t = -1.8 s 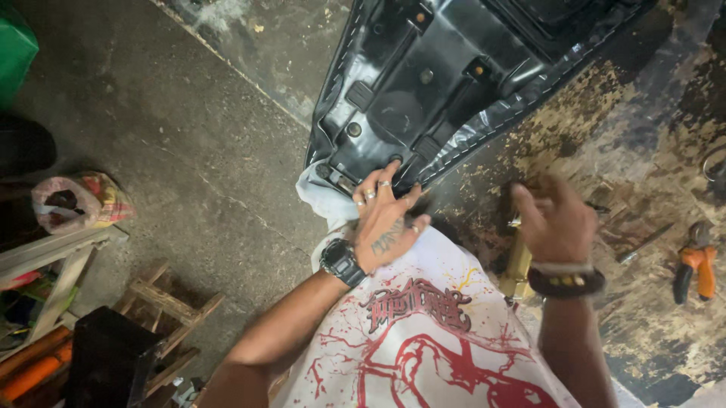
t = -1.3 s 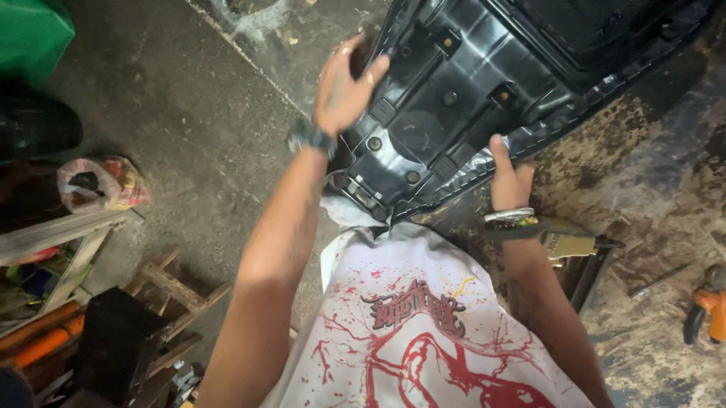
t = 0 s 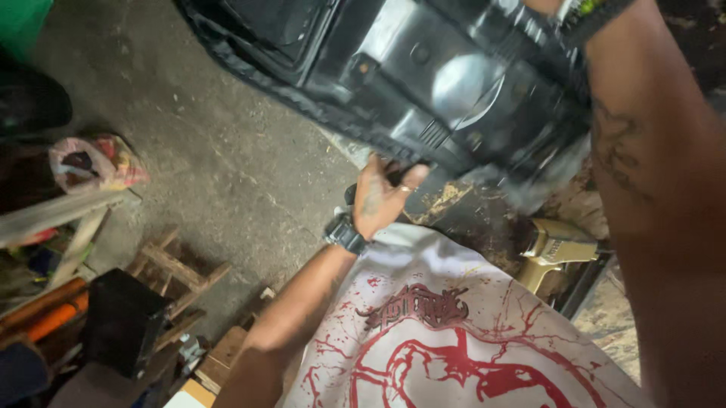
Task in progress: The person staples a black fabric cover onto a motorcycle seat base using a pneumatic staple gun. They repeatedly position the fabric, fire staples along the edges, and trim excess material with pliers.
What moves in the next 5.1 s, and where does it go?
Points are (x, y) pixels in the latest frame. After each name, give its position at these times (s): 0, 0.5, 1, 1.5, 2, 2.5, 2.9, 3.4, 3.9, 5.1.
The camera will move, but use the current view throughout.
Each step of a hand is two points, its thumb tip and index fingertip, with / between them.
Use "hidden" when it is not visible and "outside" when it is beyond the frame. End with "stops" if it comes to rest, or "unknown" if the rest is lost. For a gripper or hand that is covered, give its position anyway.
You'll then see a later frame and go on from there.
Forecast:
black motorcycle seat with cover: (363, 40) (372, 17) (371, 21) (366, 24) (360, 29) (365, 28) (372, 30) (378, 41) (379, 42) (378, 32)
yellow pneumatic staple gun: (558, 258) (558, 258) (558, 258) (558, 258) (558, 258) (558, 258) (546, 258) (575, 274) (532, 212) (553, 255)
left hand: (419, 169)/(404, 152) (462, 169)/(458, 137) (459, 159)/(450, 145) (455, 157)/(444, 146) (455, 153)/(442, 148) (455, 140)/(442, 138) (462, 140)/(446, 129) (475, 146)/(473, 120) (461, 143)/(480, 121) (485, 160)/(493, 53)

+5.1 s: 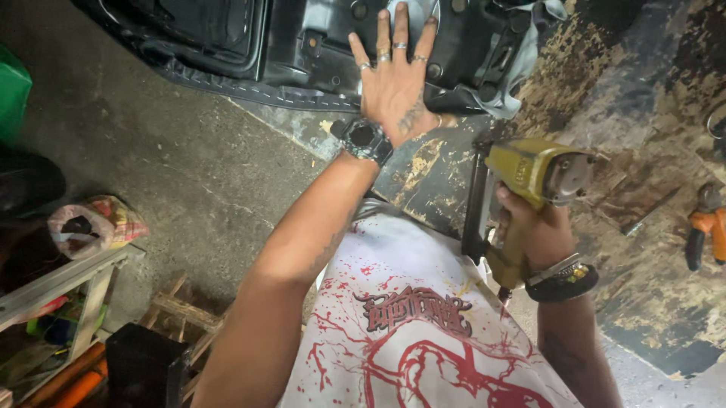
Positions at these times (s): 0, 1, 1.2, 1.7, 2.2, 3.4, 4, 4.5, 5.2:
black motorcycle seat with cover: (313, 25) (313, 15) (310, 15) (309, 17) (309, 13) (311, 25) (308, 22) (307, 11) (299, 9)
yellow pneumatic staple gun: (531, 198) (576, 168) (576, 168) (576, 168) (576, 168) (564, 170) (567, 191) (508, 176) (475, 163)
left hand: (448, 125)/(426, 20) (428, 110)/(429, 89) (423, 115)/(427, 94) (429, 114)/(427, 97) (438, 115)/(433, 102) (439, 103)/(430, 96) (432, 109)/(439, 95) (447, 97)/(446, 95) (431, 114)/(433, 105)
right hand: (502, 194)/(507, 181) (469, 130)/(471, 112) (456, 113)/(451, 95) (451, 107)/(453, 103) (456, 103)/(458, 87) (518, 178)/(571, 149) (527, 202)/(543, 187) (494, 182)/(488, 172) (453, 179)/(461, 151)

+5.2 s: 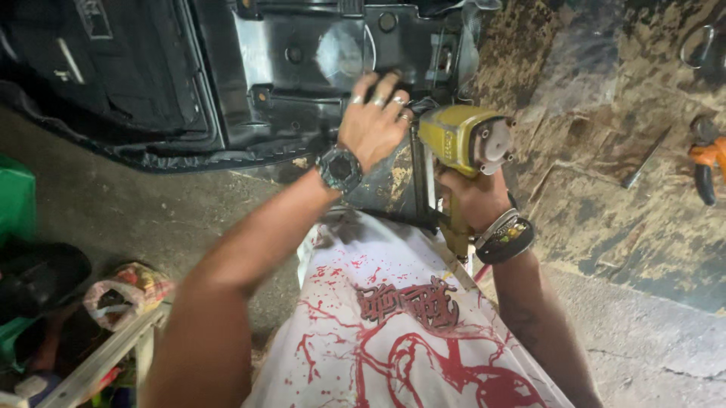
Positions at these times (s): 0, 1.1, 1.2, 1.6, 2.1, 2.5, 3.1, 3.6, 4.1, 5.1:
black motorcycle seat with cover: (250, 59) (253, 64) (254, 65) (256, 68) (253, 66) (258, 69) (256, 58) (257, 62) (261, 58) (280, 57)
yellow pneumatic staple gun: (459, 159) (470, 153) (478, 156) (472, 155) (463, 156) (469, 155) (456, 145) (525, 174) (509, 160) (500, 144)
left hand: (405, 119)/(404, 110) (400, 114)/(379, 88) (402, 113)/(381, 89) (400, 113)/(382, 89) (397, 116)/(384, 93) (404, 113)/(386, 93) (401, 109)/(385, 84) (416, 115)/(383, 37) (424, 98)/(391, 17) (414, 66)/(410, 12)
right hand: (444, 177)/(444, 148) (457, 170)/(454, 147) (467, 167)/(462, 150) (457, 164)/(450, 156) (448, 167)/(447, 154) (450, 160)/(447, 156) (445, 155)/(442, 131) (501, 177)/(506, 163) (482, 163)/(484, 151) (479, 145)/(485, 132)

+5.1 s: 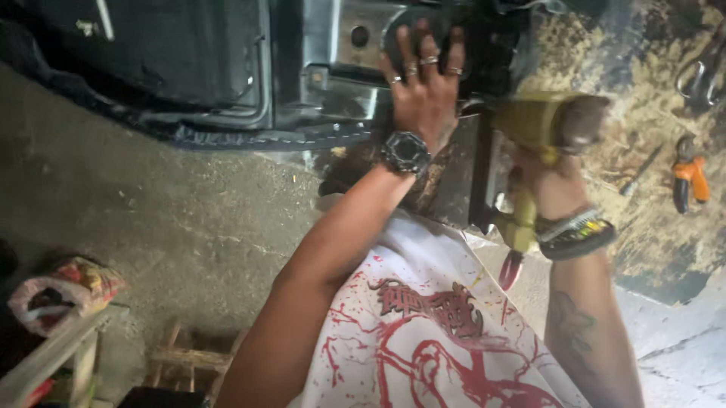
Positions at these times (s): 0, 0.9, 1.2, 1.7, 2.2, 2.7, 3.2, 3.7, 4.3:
black motorcycle seat with cover: (312, 40) (314, 44) (311, 35) (297, 31) (285, 25) (274, 30) (282, 37) (304, 39) (322, 46)
yellow pneumatic staple gun: (531, 150) (523, 145) (519, 140) (563, 145) (519, 143) (516, 146) (551, 167) (518, 146) (519, 146)
left hand: (448, 66)/(460, 11) (453, 58)/(467, 10) (452, 62)/(465, 7) (410, 95)/(401, 93) (401, 115)/(391, 105) (394, 113)/(382, 105) (405, 110)/(383, 67) (430, 112)/(412, 72) (430, 112)/(428, 67)
right hand: (510, 149)/(514, 137) (501, 148)/(501, 140) (498, 149)/(497, 136) (531, 150)/(572, 130) (486, 172)/(542, 128) (487, 175)/(540, 130) (547, 176)/(534, 172) (604, 101)/(496, 143) (601, 101)/(500, 145)

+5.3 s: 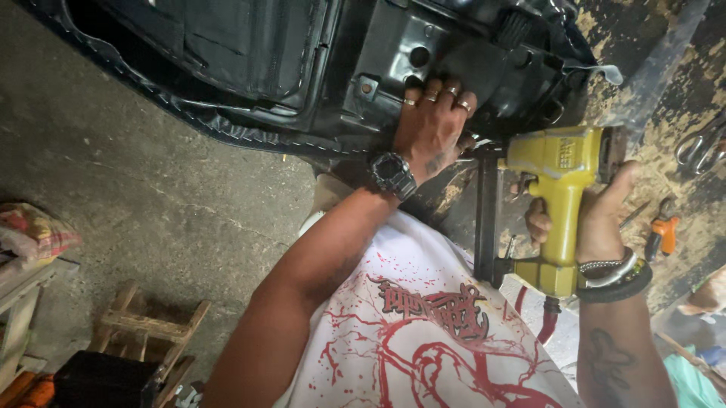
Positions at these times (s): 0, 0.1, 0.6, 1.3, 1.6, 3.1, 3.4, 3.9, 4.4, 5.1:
yellow pneumatic staple gun: (554, 190) (550, 190) (552, 199) (535, 199) (527, 199) (598, 223) stops
orange-handled pliers: (662, 230) (662, 230) (662, 230) (662, 230) (662, 230) (662, 230) (656, 207) (488, 154) (507, 186) (484, 158)
left hand: (465, 142)/(465, 102) (465, 143)/(467, 102) (472, 142)/(471, 106) (470, 142)/(470, 112) (465, 135)/(468, 111) (430, 143)/(437, 130) (428, 144)/(435, 133) (431, 145)/(435, 129) (436, 146)/(439, 134) (436, 145)/(439, 128)
right hand: (644, 170)/(534, 189) (637, 166)/(531, 187) (642, 179)/(530, 193) (621, 185)/(514, 195) (604, 185)/(506, 198) (603, 226)/(621, 213) (605, 221)/(622, 204) (482, 180)/(489, 156) (493, 216)/(492, 167) (471, 177)/(486, 165)

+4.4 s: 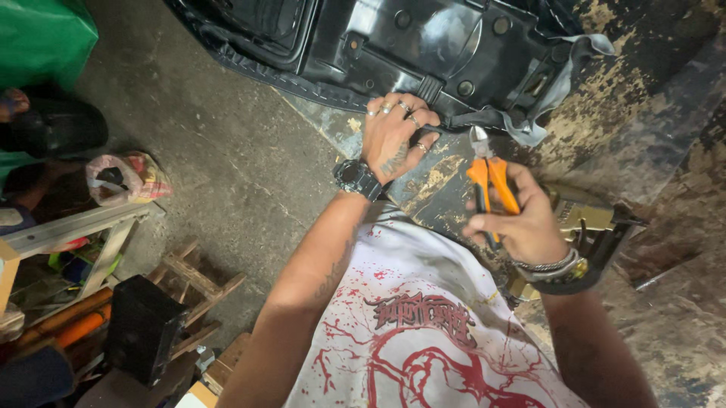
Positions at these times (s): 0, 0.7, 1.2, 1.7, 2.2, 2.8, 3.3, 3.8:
black motorcycle seat with cover: (363, 25) (364, 22) (361, 25) outside outside (374, 24) (363, 35) (364, 55)
yellow pneumatic staple gun: (579, 232) (579, 232) (579, 232) (579, 232) (579, 232) (579, 232) (571, 217) (481, 202)
orange-handled pliers: (488, 179) (478, 154) (472, 142) (478, 138) (487, 142) (666, 243) (658, 254) (658, 254)
left hand: (433, 136)/(435, 123) (434, 135)/(435, 116) (434, 135)/(438, 116) (444, 133)/(449, 106) (440, 134)/(443, 108) (423, 58)/(416, 14) (445, 123)/(452, 67) (444, 171)/(462, 117)
right hand: (478, 216)/(490, 169) (471, 179)/(493, 172) (482, 173)/(489, 158) (472, 161)/(490, 160) (483, 154)/(485, 167) (592, 250)/(666, 248) (549, 259)/(590, 237) (453, 266)/(465, 256)

